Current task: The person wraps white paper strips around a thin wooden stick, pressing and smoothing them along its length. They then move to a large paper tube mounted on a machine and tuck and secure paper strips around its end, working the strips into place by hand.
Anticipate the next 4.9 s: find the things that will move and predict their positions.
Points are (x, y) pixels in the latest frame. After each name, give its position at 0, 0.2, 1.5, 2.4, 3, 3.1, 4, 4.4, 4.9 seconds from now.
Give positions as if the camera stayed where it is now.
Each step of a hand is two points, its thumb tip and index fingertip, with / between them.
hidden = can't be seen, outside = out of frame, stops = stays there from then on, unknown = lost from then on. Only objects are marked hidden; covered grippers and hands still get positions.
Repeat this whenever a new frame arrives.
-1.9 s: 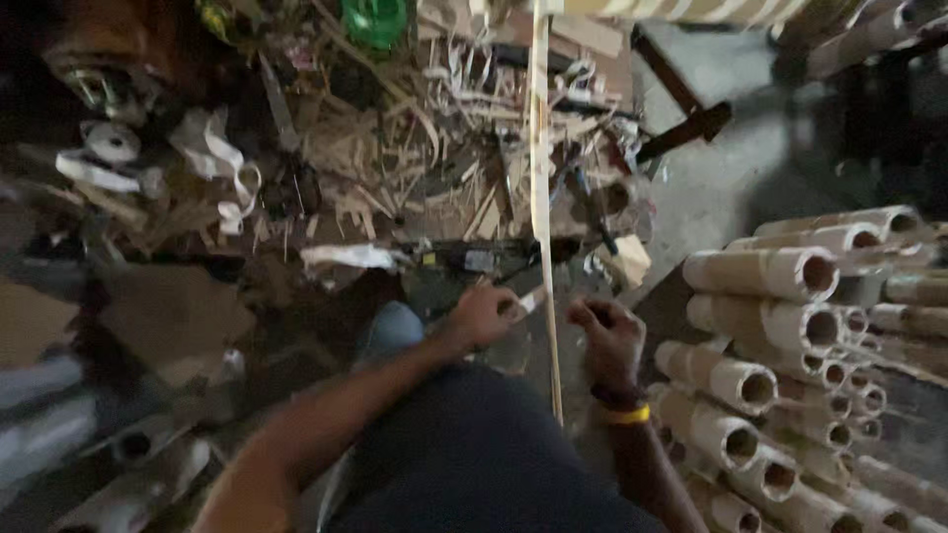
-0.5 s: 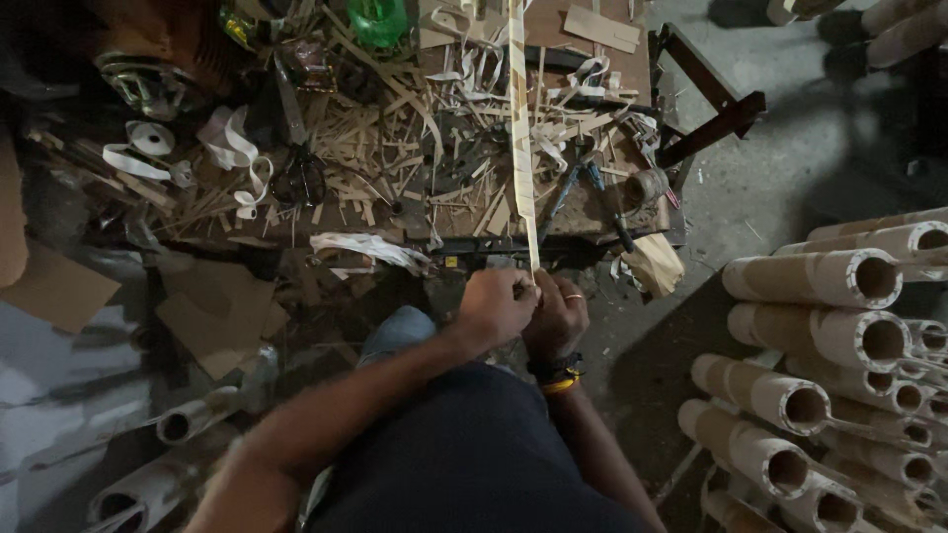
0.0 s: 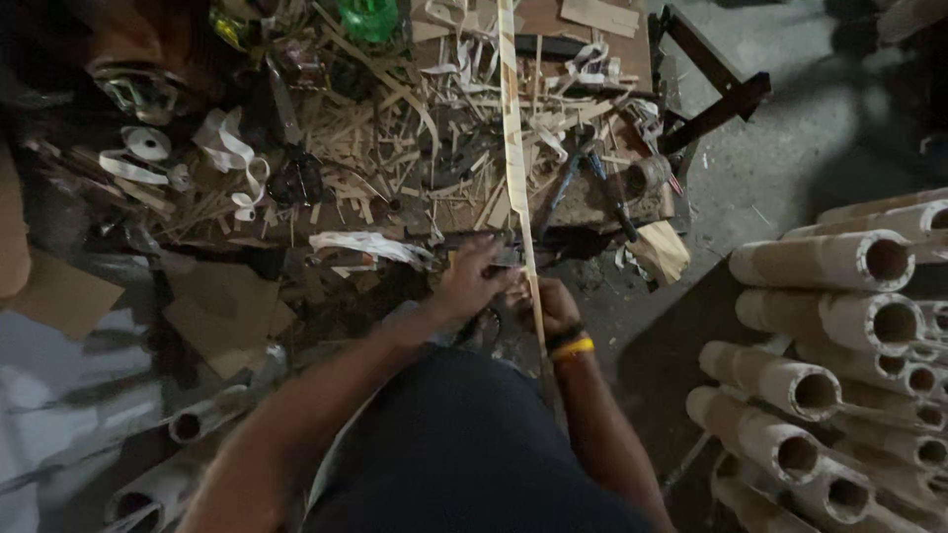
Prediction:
left hand: (523, 272)/(512, 246) (532, 274)/(526, 273) (533, 274)/(522, 268) (586, 347)/(576, 343) (510, 306)/(499, 288) (487, 284)/(480, 271) outside outside (396, 45)/outside
right hand: (520, 266)/(509, 264) (506, 273)/(493, 282) (517, 284)/(499, 285) (509, 304)/(496, 307) (587, 271)/(584, 289) (601, 261)/(596, 279) (529, 119)/(541, 87) (526, 144)/(531, 112) (572, 171)/(560, 176)

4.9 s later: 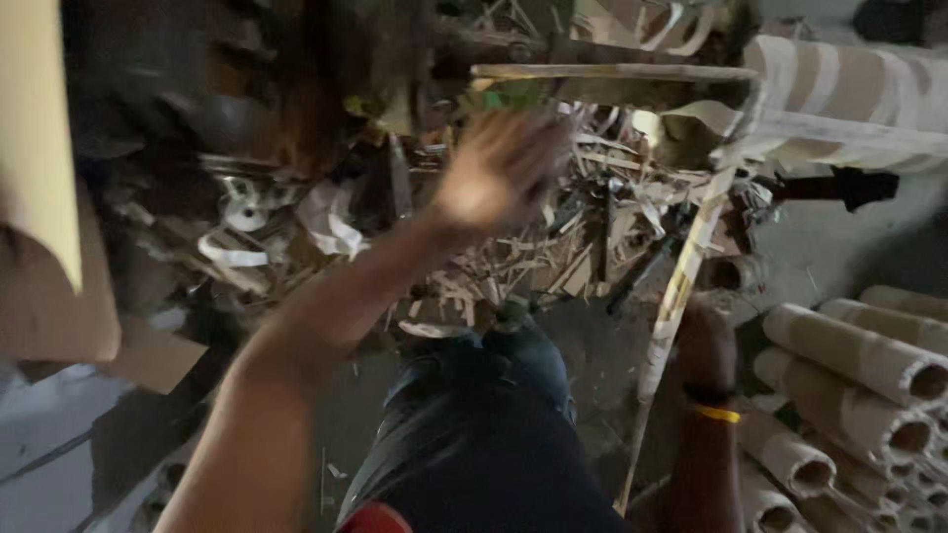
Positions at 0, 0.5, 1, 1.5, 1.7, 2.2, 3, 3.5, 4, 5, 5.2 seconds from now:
large metal scissors: (401, 204) (401, 204) (401, 204) (414, 229) (417, 230) (459, 213) (418, 208) (442, 205) (430, 207) (451, 207) (459, 213)
tangled white paper ribbon: (332, 222) (332, 222) (332, 222) (339, 229) (330, 230) (345, 212) (351, 234) (333, 234) (315, 221) stops
curled white paper offcut: hidden hidden hidden hidden hidden hidden hidden (420, 238) (417, 244) (412, 256) (412, 256)
left hand: (548, 164)/(572, 124) (380, 328)/(373, 316) (392, 258)/(381, 249) (356, 223)/(354, 216) (337, 215)/(336, 206) (383, 221)/(354, 201) (364, 220)/(372, 212) (339, 213)/(346, 189) (398, 240)/(414, 231) (363, 244)/(367, 227) (382, 257)/(376, 250)
right hand: (681, 290)/(659, 278) (747, 259)/(745, 250) (553, 310)/(555, 290) (380, 261)/(409, 239) (386, 258)/(412, 240) (467, 252)/(482, 228) (393, 257)/(401, 204) (430, 262)/(449, 193) (446, 230)/(436, 214) (469, 219)/(482, 202) (447, 264)/(466, 253)

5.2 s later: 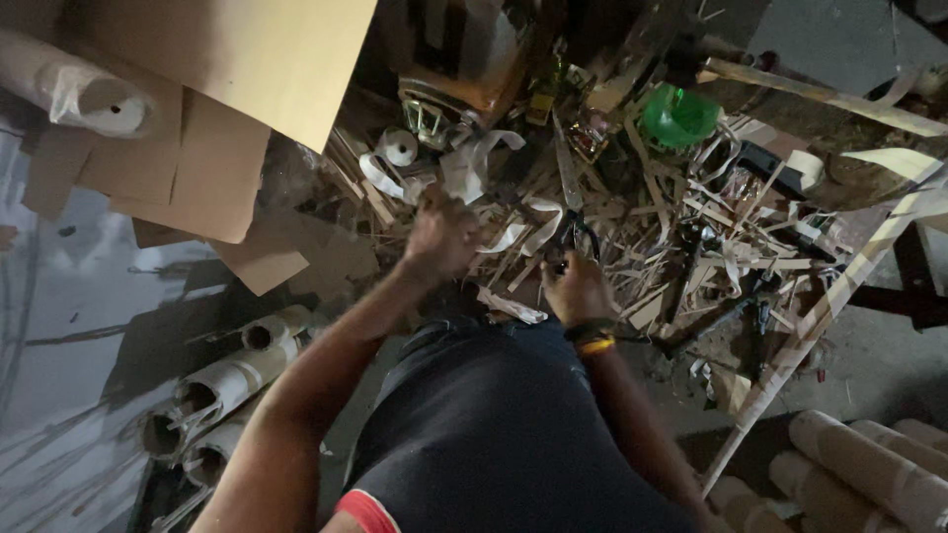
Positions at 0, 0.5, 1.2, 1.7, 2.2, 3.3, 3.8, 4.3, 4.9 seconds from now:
large metal scissors: (572, 210) (574, 208) (535, 322) (476, 291) (467, 284) (567, 227) hidden hidden hidden
long white paper strip: hidden hidden hidden (453, 184) (392, 209) (581, 264) (624, 271) (561, 259) (674, 267)
left hand: (481, 233)/(477, 225) (481, 189)/(472, 173) (476, 159)/(473, 137) (450, 201)/(446, 177) (387, 228)/(379, 217) (563, 293)/(565, 288) (532, 302)/(532, 301) (540, 272)/(537, 271) (648, 298)/(635, 293)
right hand: (546, 254)/(564, 250) (550, 243)/(583, 222) (602, 315)/(535, 343) (546, 288)/(475, 327) (506, 288)/(471, 322) (586, 269)/(572, 270) (726, 249)/(731, 244) (873, 328)/(831, 315) (691, 294)/(666, 269)

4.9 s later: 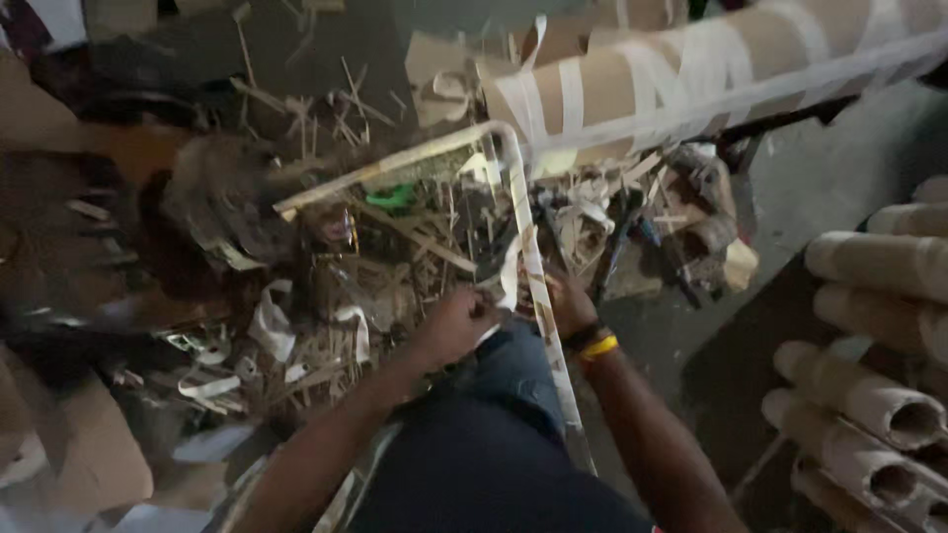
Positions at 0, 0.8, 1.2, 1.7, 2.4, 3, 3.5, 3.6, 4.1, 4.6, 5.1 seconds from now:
long white paper strip: (512, 269) (558, 253) (556, 174) (510, 131) (515, 143) (526, 137) (531, 136) (516, 132) (531, 127) (525, 134) (525, 134)
left hand: (498, 317)/(494, 313) (491, 296)/(487, 295) (497, 244)/(493, 257) (465, 197)/(462, 244) (500, 227)/(492, 255) (500, 240)/(494, 220) (508, 230)/(498, 196) (511, 226)/(511, 201) (541, 251)/(551, 214) (414, 314)/(403, 297) (376, 317)/(368, 301)
right hand: (540, 284)/(516, 269) (628, 218)/(626, 212) (603, 108)/(625, 110) (531, 63)/(553, 63) (541, 83)/(542, 51) (566, 68)/(557, 57) (586, 51)/(581, 35) (606, 31)/(602, 12) (543, 197)/(546, 195) (444, 194)/(444, 183) (426, 201)/(432, 195)

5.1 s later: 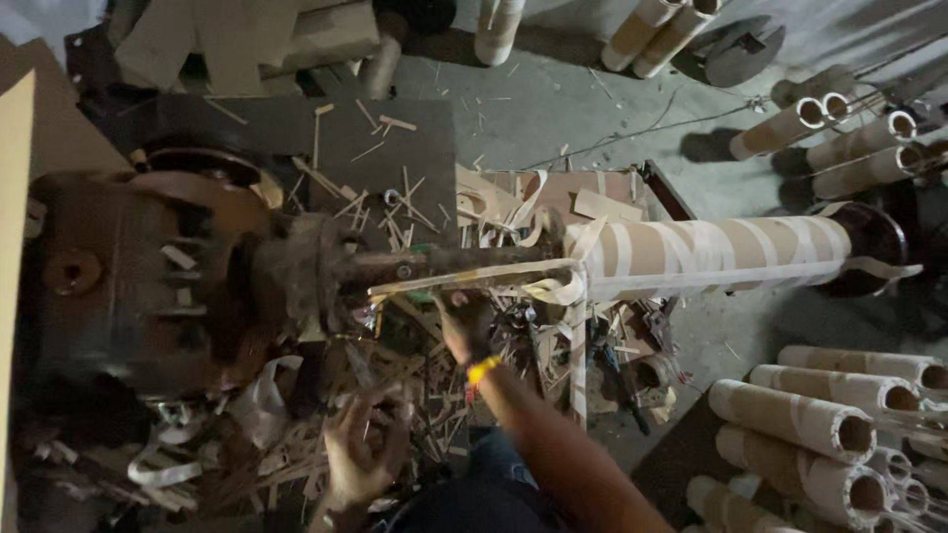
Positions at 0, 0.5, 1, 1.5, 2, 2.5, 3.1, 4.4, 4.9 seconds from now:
long white paper strip: (578, 266) (578, 266) (575, 245) (574, 238) (574, 258) (576, 250) (574, 279) (599, 249) (600, 251)
left hand: (402, 403)/(397, 386) (584, 220)/(601, 191) (567, 232)/(573, 226) (570, 226)/(576, 224) (588, 243)/(591, 237) (563, 208)/(562, 207) (561, 329)/(545, 279) (574, 271)/(573, 263) (571, 274)/(573, 266)
right hand: (432, 294)/(436, 289) (627, 332)/(615, 333) (622, 242)/(621, 234) (609, 252)/(600, 235) (657, 264)/(651, 254) (591, 249)/(583, 230) (620, 289)/(624, 275) (623, 223)/(638, 220) (617, 269)/(628, 254)

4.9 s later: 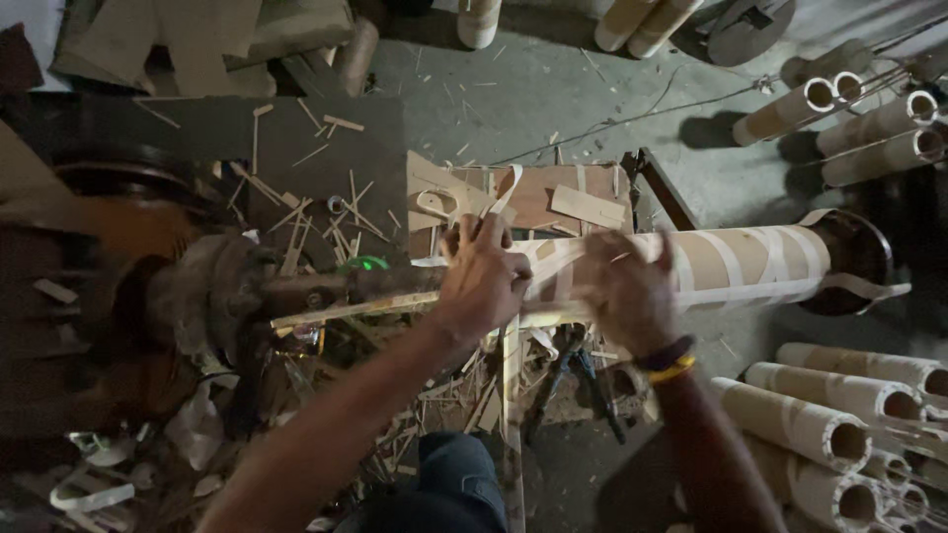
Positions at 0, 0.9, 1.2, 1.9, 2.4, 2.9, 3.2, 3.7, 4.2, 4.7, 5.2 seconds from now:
left hand: (524, 288)/(526, 280) (549, 187)/(536, 173) (343, 287)/(331, 256) (506, 296)/(507, 283) (516, 302)/(518, 289) (510, 302)/(512, 287) (515, 303)/(517, 286) (514, 309)/(514, 283) (510, 311)/(511, 289) (454, 304)/(475, 286) (420, 304)/(461, 288)
right hand: (573, 284)/(586, 267) (419, 385)/(412, 369) (369, 295)/(384, 272) (476, 367)/(475, 374) (563, 307)/(552, 265) (586, 277)/(587, 245) (581, 297)/(577, 252) (580, 294)/(577, 252) (558, 240)/(563, 234) (529, 347)/(538, 319) (500, 361)/(506, 328)

